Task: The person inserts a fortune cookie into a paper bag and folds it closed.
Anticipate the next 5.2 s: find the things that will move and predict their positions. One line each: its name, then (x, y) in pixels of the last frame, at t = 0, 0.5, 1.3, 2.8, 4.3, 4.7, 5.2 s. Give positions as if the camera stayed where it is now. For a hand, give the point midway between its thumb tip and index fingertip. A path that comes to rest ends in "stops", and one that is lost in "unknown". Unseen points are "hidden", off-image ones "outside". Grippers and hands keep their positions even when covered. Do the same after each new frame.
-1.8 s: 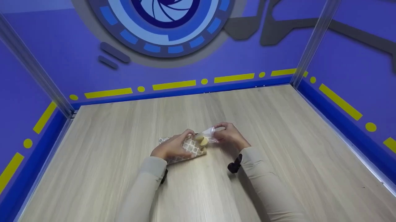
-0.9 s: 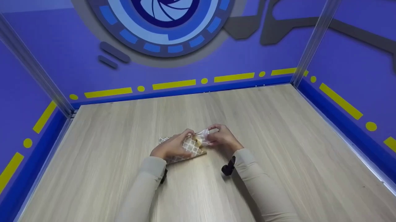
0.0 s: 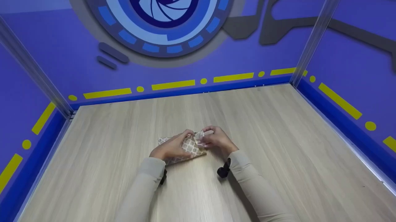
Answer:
right hand: (204, 138) (202, 139) (200, 139) (208, 127) (205, 126) stops

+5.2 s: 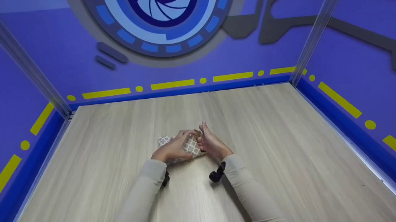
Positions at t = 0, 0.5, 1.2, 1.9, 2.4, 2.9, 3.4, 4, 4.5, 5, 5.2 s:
patterned paper bag: (184, 148) (183, 148) (184, 147) (185, 151) (188, 153) (191, 154) (193, 151) (195, 149) (197, 147) stops
left hand: (198, 148) (197, 147) (196, 144) (192, 136) (189, 139) (191, 139) (188, 133) (188, 132) (192, 133) stops
right hand: (204, 126) (204, 127) (205, 132) (211, 145) (206, 144) (208, 142) (209, 137) (210, 131) (212, 130) (208, 131) (206, 132)

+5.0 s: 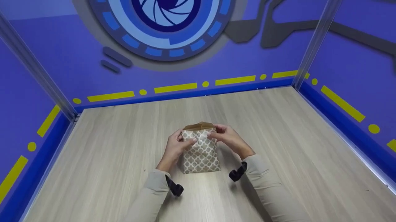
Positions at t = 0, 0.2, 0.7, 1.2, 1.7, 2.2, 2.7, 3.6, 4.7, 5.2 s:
patterned paper bag: (200, 149) (201, 149) (201, 150) (201, 151) (201, 152) (199, 154) (198, 156) stops
right hand: (210, 133) (209, 135) (207, 135) (208, 135) (209, 133) (209, 134) (210, 135) (212, 141) (202, 139) (200, 140)

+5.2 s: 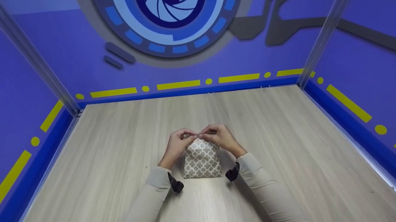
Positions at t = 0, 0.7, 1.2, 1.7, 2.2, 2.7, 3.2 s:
right hand: (202, 138) (204, 137) (211, 138) (215, 139) (218, 141) (220, 141) (221, 136)

